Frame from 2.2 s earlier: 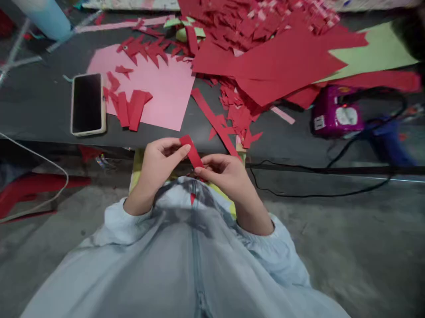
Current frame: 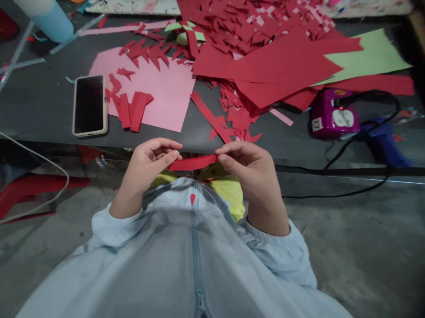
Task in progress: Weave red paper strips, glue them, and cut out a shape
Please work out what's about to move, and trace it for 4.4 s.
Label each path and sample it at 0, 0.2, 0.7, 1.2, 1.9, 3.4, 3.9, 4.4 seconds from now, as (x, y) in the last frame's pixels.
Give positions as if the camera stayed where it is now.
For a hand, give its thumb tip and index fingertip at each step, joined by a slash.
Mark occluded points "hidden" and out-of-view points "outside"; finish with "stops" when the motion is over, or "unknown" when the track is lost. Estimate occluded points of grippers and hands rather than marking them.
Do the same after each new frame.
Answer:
folded red paper strip: (193, 163) (196, 168) (192, 178) (188, 171) (201, 160) (210, 164) (208, 159) (201, 155)
left hand: (183, 152)/(181, 148) (192, 160)/(195, 166) (204, 177)/(202, 186) (197, 148)/(201, 175) (205, 165)/(204, 178) (183, 149)/(193, 159) (208, 164)/(199, 176) (199, 151)/(189, 154)
right hand: (215, 156)/(218, 155) (210, 163)/(212, 163) (203, 169)/(199, 163) (196, 184)/(189, 184) (207, 160)/(201, 145) (230, 145)/(225, 143) (231, 145)/(229, 143) (224, 162)/(225, 157)

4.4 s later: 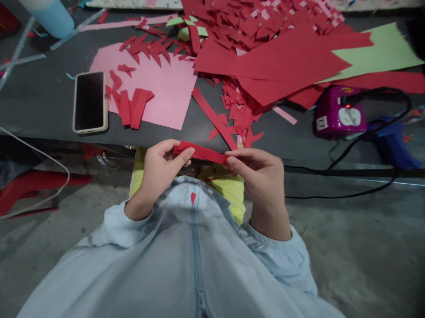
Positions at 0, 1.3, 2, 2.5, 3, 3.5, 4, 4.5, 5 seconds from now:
folded red paper strip: (201, 154) (201, 157) (199, 157) (197, 155) (198, 152) (196, 152) (185, 142) (164, 130) (164, 123)
left hand: (199, 149)/(189, 153) (199, 149)/(194, 160) (196, 147)/(193, 160) (189, 142)/(187, 156) (184, 142)/(184, 154) (183, 140)/(184, 154) (166, 136)/(166, 146) (140, 133)/(145, 138) (135, 131)/(129, 121)
right hand: (224, 160)/(226, 156) (211, 165)/(213, 167) (209, 168)/(214, 169) (212, 165)/(216, 169) (216, 158)/(221, 151) (215, 157)/(211, 156) (207, 140)/(205, 139) (187, 125)/(187, 124) (176, 127)/(178, 124)

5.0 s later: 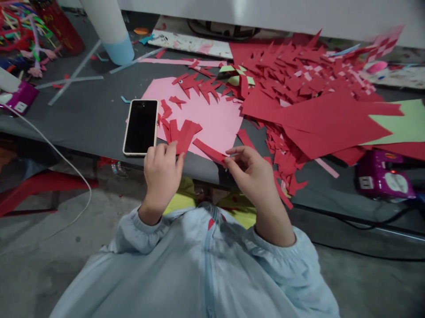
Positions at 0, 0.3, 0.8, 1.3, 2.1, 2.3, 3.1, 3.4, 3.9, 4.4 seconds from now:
folded red paper strip: (211, 152) (214, 156) (223, 159) (222, 161) (222, 161) (223, 161) (223, 162) (223, 163) stops
short red paper strip: (174, 133) (191, 141) (179, 139) (193, 143) (175, 127) (182, 132) (194, 142) (195, 139) (194, 133) (193, 132)
short red paper strip: (186, 139) (197, 147) (200, 149) stops
left hand: (181, 155)/(175, 144) (188, 161)/(188, 155) (175, 154)/(174, 148) (185, 164)/(185, 160) (166, 146)/(167, 140) (172, 145)/(173, 141) (190, 161)/(188, 150) (190, 157)/(188, 147) (182, 149)/(185, 142) (184, 147)/(188, 141)
right hand: (226, 160)/(225, 155) (226, 161)/(225, 157) (234, 163)/(234, 160) (233, 164)/(231, 163) (232, 166)/(230, 166) (234, 165)/(230, 165) stops

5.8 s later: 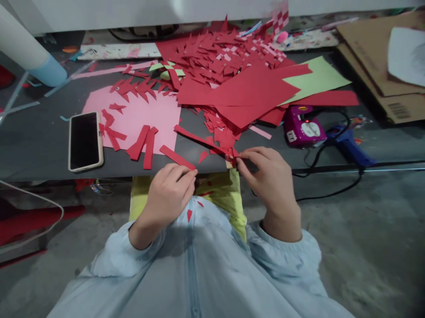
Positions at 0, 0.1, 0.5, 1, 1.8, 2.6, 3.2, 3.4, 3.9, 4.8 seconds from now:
folded red paper strip: (178, 158) (169, 159) stops
long red paper strip: (207, 145) (207, 147) (205, 154) (214, 158) (211, 167) (202, 193) (207, 187) (206, 187) (204, 185) (201, 172)
left hand: (193, 180)/(198, 172) (204, 185)/(211, 173) (209, 176)/(215, 159) (212, 163)/(214, 152) (200, 165)/(205, 147) (198, 171)/(204, 168) (198, 181)/(202, 159) (197, 181)/(201, 161) (191, 178)/(200, 174) (189, 175)/(184, 174)
right hand: (238, 160)/(237, 161) (240, 160)/(238, 161) (234, 164)/(226, 165) (224, 176)/(221, 161) (219, 178)/(208, 178) (220, 175)/(206, 173) (220, 167)/(222, 166) (217, 166)/(223, 165) (217, 166)/(224, 159) (218, 161)/(224, 157)

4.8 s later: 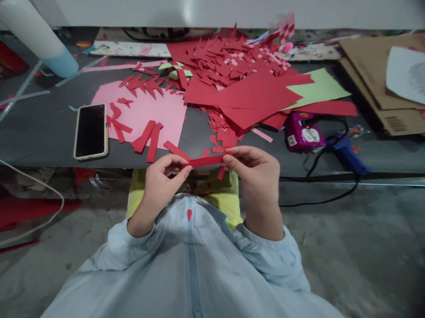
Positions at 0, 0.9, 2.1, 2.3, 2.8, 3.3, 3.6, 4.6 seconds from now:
long red paper strip: (205, 162) (201, 160) (201, 161) (201, 161) (201, 162) (201, 162) (201, 167) (186, 138)
left hand: (191, 169)/(186, 168) (185, 163)/(180, 156) (185, 167)/(179, 166) (186, 168)/(179, 166) (187, 170)/(179, 167) (186, 167)/(178, 169) (184, 170)/(177, 175) (168, 170)/(173, 169)
right hand: (221, 157)/(226, 154) (219, 159)/(223, 154) (219, 159)/(223, 153) (219, 158)/(223, 153) (219, 159)/(223, 153) (220, 158)/(223, 153) (218, 165)/(220, 159) (202, 139)/(202, 135)

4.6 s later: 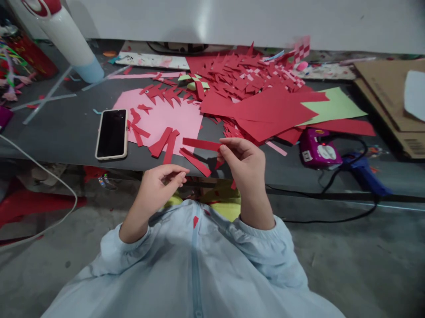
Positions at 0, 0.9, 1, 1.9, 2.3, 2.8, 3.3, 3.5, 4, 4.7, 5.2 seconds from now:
large notched red paper sheet: (272, 112) (271, 106) (270, 105) (271, 100) (266, 119) (259, 108) stops
small red paper scrap: hidden hidden hidden hidden hidden (236, 100) (246, 80) (246, 83) (224, 108) (215, 116) (212, 114)
left hand: (185, 174)/(189, 174) (172, 172)/(178, 172) (173, 172)/(179, 172) (181, 176)/(185, 177) (184, 178)/(188, 179) (183, 172)/(189, 174) (188, 172)/(193, 174) (190, 174)/(196, 176) (192, 177)/(198, 179) stops
right hand: (220, 147)/(219, 143) (228, 137)/(227, 128) (226, 137)/(226, 127) (248, 125)/(246, 113) (244, 115)/(240, 113) (237, 100)/(241, 97) (247, 93)/(249, 95) (249, 96)/(251, 98) (229, 116)/(232, 112) (224, 118)/(227, 115) (219, 120)/(217, 112)

